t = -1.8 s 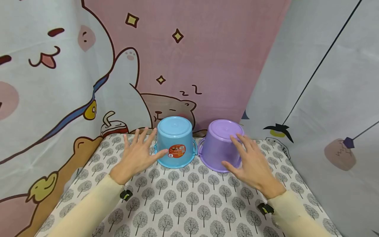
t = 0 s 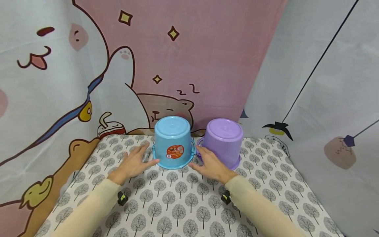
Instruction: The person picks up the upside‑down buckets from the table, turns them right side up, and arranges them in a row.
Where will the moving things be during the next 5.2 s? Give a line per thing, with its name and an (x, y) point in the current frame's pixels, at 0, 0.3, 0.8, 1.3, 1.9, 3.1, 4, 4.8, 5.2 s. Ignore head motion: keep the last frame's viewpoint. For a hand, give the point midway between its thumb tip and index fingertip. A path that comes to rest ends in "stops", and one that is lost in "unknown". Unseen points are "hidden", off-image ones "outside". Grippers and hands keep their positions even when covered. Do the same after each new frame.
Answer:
light blue plastic bucket: (173, 142) (173, 142) (173, 142) (173, 142) (171, 143) (171, 143) (172, 140) (173, 137) (176, 135)

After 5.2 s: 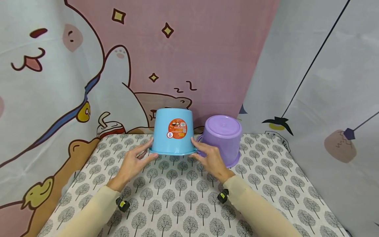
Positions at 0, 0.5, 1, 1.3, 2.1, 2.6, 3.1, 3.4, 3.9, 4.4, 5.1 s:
light blue plastic bucket: (174, 133) (174, 132) (174, 135) (174, 137) (174, 143) (174, 147) (174, 148) (174, 149) (174, 151) (173, 153) (172, 156)
left hand: (158, 148) (158, 148) (157, 147) (156, 146) (154, 142) (154, 139) (154, 137) (154, 134) (155, 134) (155, 135) (154, 137)
right hand: (195, 148) (195, 148) (196, 146) (197, 144) (198, 138) (198, 136) (199, 134) (199, 133) (199, 133) (198, 133) (197, 135)

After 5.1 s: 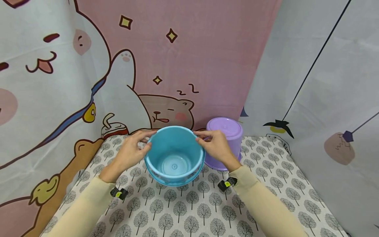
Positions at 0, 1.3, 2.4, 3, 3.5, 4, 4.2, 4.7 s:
light blue plastic bucket: (175, 155) (172, 154) (163, 151) stops
left hand: (157, 137) (155, 136) (147, 132) (145, 131) (148, 131) (168, 140) (180, 149) (214, 171)
right hand: (199, 136) (197, 139) (188, 137) (187, 137) (194, 140) (204, 146) (209, 148) (222, 152)

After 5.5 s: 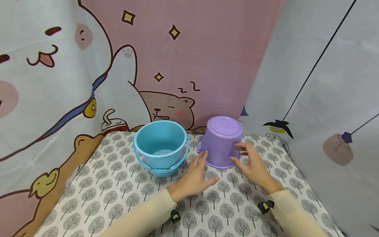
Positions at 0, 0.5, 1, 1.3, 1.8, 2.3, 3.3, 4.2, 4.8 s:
left hand: (217, 163) (217, 159) (214, 156) (213, 155) (213, 155) (213, 155) (215, 158) (219, 156) (216, 155)
right hand: (238, 153) (246, 153) (243, 155) (239, 155) (239, 155) (240, 156) (244, 159) (252, 159) (256, 155)

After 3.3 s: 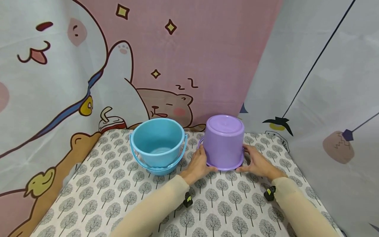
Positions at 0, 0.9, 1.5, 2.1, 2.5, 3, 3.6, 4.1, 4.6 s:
purple plastic bucket: (224, 142) (227, 142) (228, 139) (228, 135) (230, 136) (232, 138) (234, 141) (236, 142) (235, 144)
left hand: (213, 156) (218, 154) (215, 153) (212, 150) (214, 151) (216, 150) (215, 145) (215, 138) (214, 135)
right hand: (243, 157) (251, 157) (255, 153) (258, 150) (261, 149) (265, 146) (266, 140) (267, 136) (264, 135)

